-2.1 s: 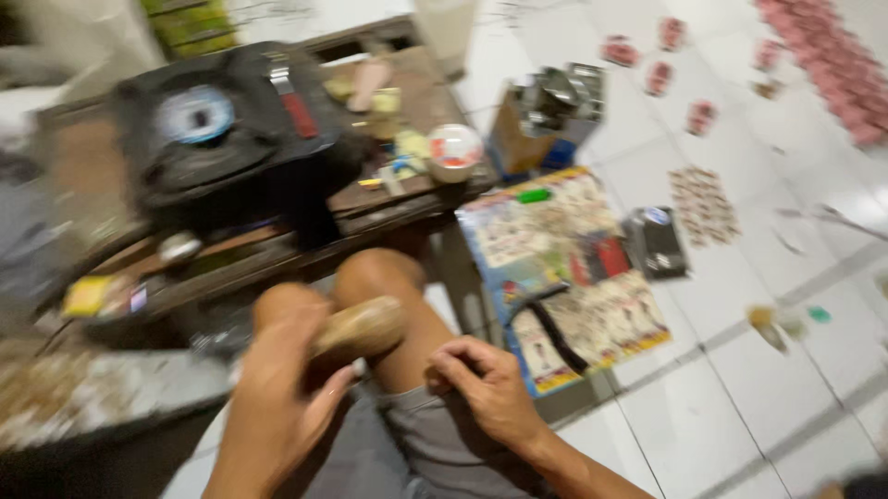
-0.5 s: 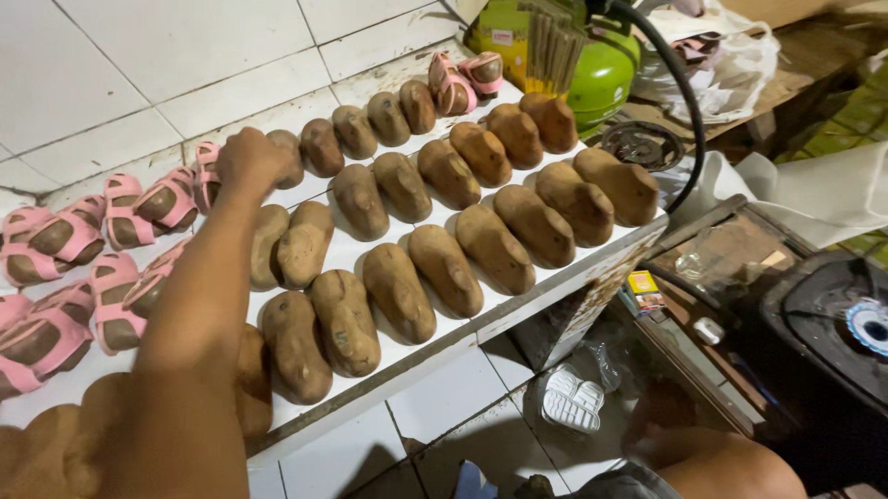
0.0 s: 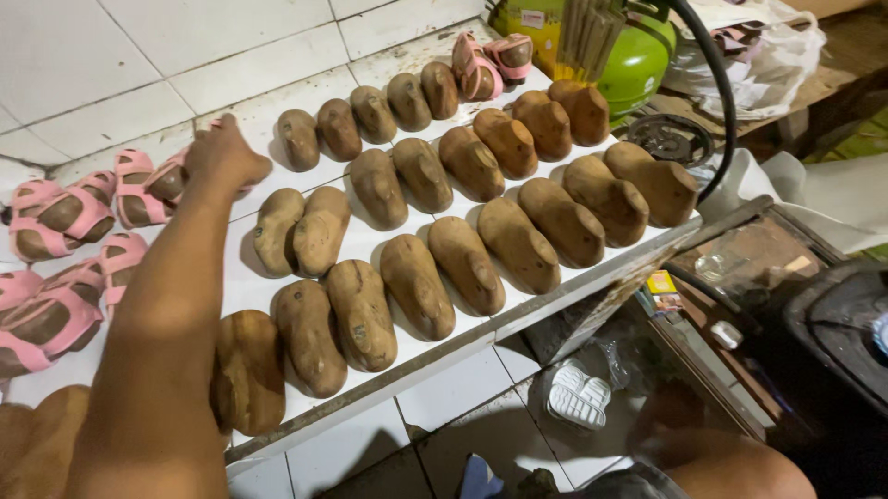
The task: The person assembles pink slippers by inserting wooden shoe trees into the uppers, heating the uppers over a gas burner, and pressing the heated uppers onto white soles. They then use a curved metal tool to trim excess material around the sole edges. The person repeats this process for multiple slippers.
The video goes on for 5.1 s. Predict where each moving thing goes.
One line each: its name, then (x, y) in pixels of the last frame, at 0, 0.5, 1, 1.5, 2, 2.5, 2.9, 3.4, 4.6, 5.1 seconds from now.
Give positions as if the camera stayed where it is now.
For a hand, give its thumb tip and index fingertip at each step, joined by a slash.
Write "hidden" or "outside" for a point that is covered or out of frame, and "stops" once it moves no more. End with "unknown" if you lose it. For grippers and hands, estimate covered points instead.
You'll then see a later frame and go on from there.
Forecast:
pink sandal upper on a wooden last: (212, 139) (318, 103) outside outside outside outside outside outside outside outside
white sandal sole: (576, 402) (576, 402) (576, 402) (576, 402) (576, 402) (576, 402) (576, 402) (563, 404) (647, 384) outside
left hand: (270, 165)/(228, 117) (321, 108)/(274, 12) outside/(776, 380) outside outside outside outside (565, 401)/(566, 384) (636, 396)/(661, 375) outside

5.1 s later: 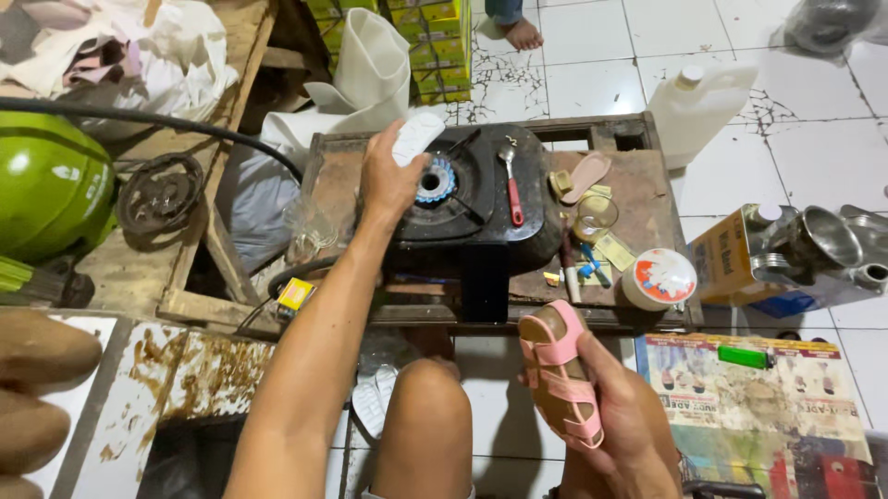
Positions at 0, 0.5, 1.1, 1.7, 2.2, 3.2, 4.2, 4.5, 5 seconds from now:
pink sandal upper on a wooden last: (561, 374) (552, 378) (563, 342) (434, 132) (428, 135) (544, 243) outside outside (612, 425)
white sandal sole: (416, 136) (375, 106) (382, 169) (508, 371) (502, 364) (455, 341) (471, 453) (457, 464) (454, 347)
left hand: (429, 149)/(399, 109) (384, 138)/(362, 96) (386, 178)/(350, 140) (502, 343)/(528, 323) (491, 335)/(514, 310) (412, 313)/(441, 276) (497, 474)/(477, 379) (501, 486)/(462, 395) (401, 301)/(457, 278)
right hand: (589, 337)/(541, 331) (580, 339)/(536, 338) (583, 294)/(542, 297) (419, 126)/(433, 103) (411, 135)/(429, 116) (570, 203)/(518, 214) (595, 482)/(522, 472) (590, 486)/(518, 484) (652, 384)/(592, 362)

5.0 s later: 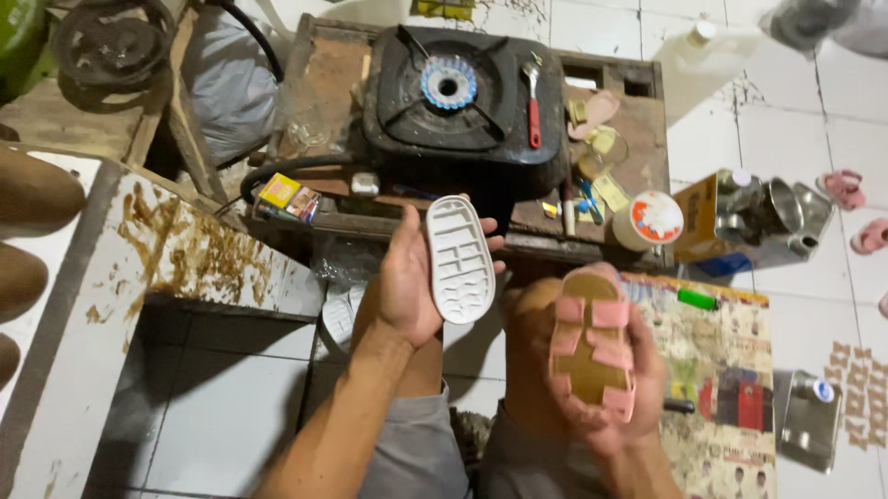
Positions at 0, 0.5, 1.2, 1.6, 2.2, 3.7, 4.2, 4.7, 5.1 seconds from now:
pink sandal upper on a wooden last: (592, 344) (469, 72) (504, 133) (567, 349) (513, 391) (501, 491) (497, 490) (512, 489) (514, 494)
white sandal sole: (459, 259) (480, 273) (476, 259) (468, 315) (483, 340) (473, 428) (466, 429) (474, 437) (478, 450)
left hand: (409, 207)/(467, 193) (440, 229)/(490, 208) (440, 220)/(476, 194) (428, 270)/(465, 239) (460, 358)/(485, 310) (433, 461)/(475, 402) (429, 464)/(471, 412) (439, 469)/(476, 417) (447, 492)/(482, 433)
right hand: (636, 310)/(581, 289) (465, 54)/(474, 46) (504, 91)/(483, 106) (613, 326)/(556, 298) (486, 423)/(552, 349) outside/(538, 450) (542, 456)/(486, 425) outside/(537, 445) outside/(545, 446)

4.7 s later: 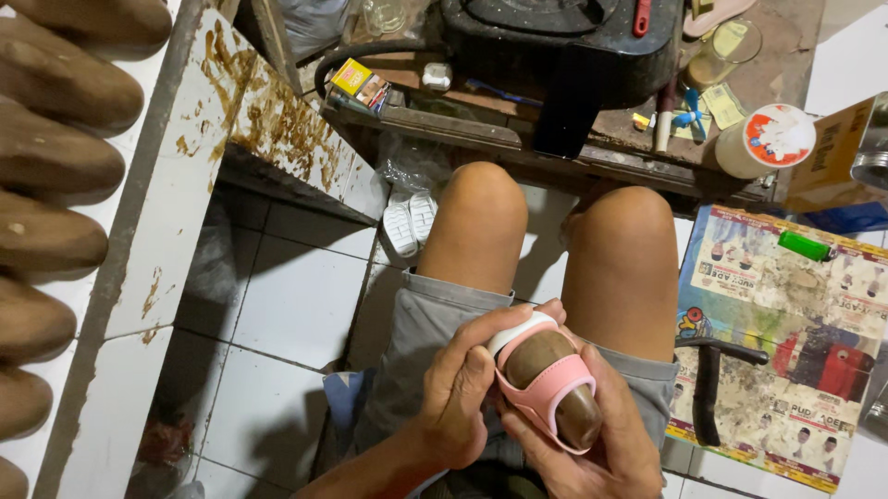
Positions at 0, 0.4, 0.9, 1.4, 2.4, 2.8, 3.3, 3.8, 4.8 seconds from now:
pink sandal upper on a wooden last: (549, 384) (550, 388) (546, 412) (615, 448) (544, 479) (546, 482) (520, 392) (502, 364) (569, 201)
white sandal sole: (518, 331) (520, 344) (527, 362) (588, 396) (547, 415) (546, 424) (560, 375) (549, 350) (562, 259)
left hand: (480, 350)/(523, 313) (485, 367)/(527, 323) (487, 317)/(527, 315) (527, 476)/(577, 385) (500, 417)/(537, 430) (519, 449)/(548, 436) (524, 378)/(529, 332) (520, 357)/(517, 308) (577, 301)/(561, 187)
right hand: (503, 417)/(582, 348) (508, 428)/(590, 355) (537, 440)/(573, 388) (670, 453)/(679, 376) (555, 477)/(587, 426) (549, 482)/(585, 434) (579, 460)/(594, 383) (562, 428)/(577, 346) (532, 353)/(592, 296)

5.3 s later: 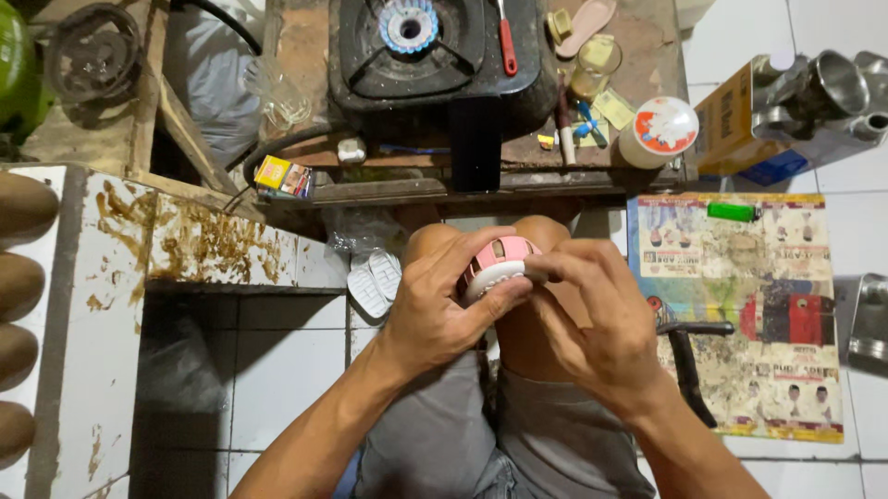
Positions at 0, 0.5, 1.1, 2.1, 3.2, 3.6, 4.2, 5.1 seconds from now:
pink sandal upper on a wooden last: (497, 255) (509, 315) (493, 409) (505, 433) (563, 413) (550, 410) (503, 387) (508, 401)
white sandal sole: (499, 280) (527, 358) (533, 386) (520, 397) (553, 356) (581, 376) (539, 369) (544, 381)
dark metal cobbler's hammer: (683, 358) (683, 358) (683, 358) (683, 358) (683, 358) (683, 358) (697, 363) (662, 402)
left hand: (521, 289)/(505, 233) (543, 361)/(522, 301) (469, 389)/(496, 330) (537, 474)/(518, 386) (559, 431)/(536, 348) (554, 423)/(540, 316) (483, 357)/(504, 319) (509, 378)/(529, 341)
right hand: (529, 293)/(539, 258) (569, 329)/(516, 343) (558, 413)/(558, 352) (563, 418)/(555, 394) (600, 433)/(590, 351) (633, 359)/(634, 322) (676, 354)/(679, 332) (599, 426)/(570, 394)

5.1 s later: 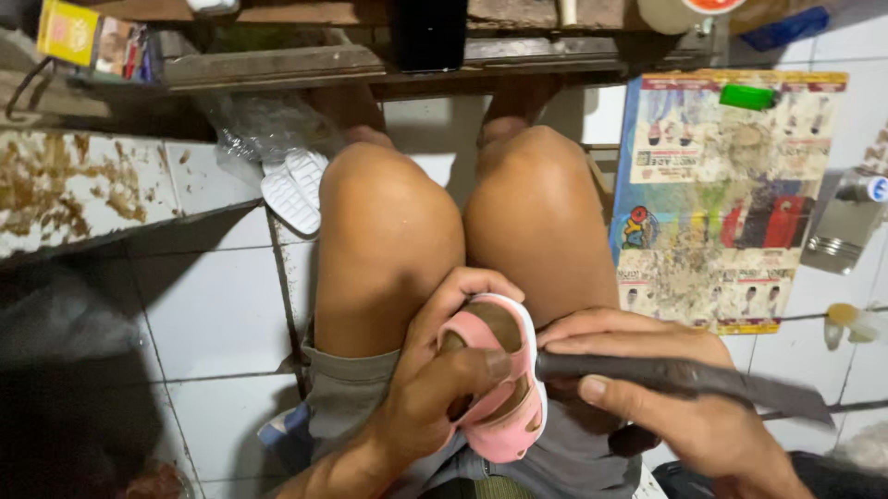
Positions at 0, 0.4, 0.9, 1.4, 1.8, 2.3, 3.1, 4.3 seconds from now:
pink sandal upper on a wooden last: (490, 380) (490, 364) (490, 353) (487, 331) (504, 451) (513, 401) (496, 399) (483, 361)
white sandal sole: (533, 353) (525, 329) (529, 329) (524, 300) (538, 438) (534, 375) (541, 394) (531, 341)
dark metal cobbler's hammer: (673, 378) (678, 420) (679, 441) (684, 458) (704, 432) (689, 346) (680, 358) (663, 462)
left hand: (492, 357)/(510, 296) (493, 336)/(503, 284) (463, 302)/(487, 255) (407, 271)/(446, 246) outside/(524, 423) (542, 440)/(520, 367) (516, 364)/(518, 346) (502, 327)/(514, 318)
right hand: (586, 385)/(554, 347) (587, 398)/(565, 360) (595, 422)/(568, 382) (614, 414)/(581, 363) (646, 403)/(570, 380) (615, 393)/(564, 364) (616, 388)/(570, 355) (579, 440)/(560, 390)

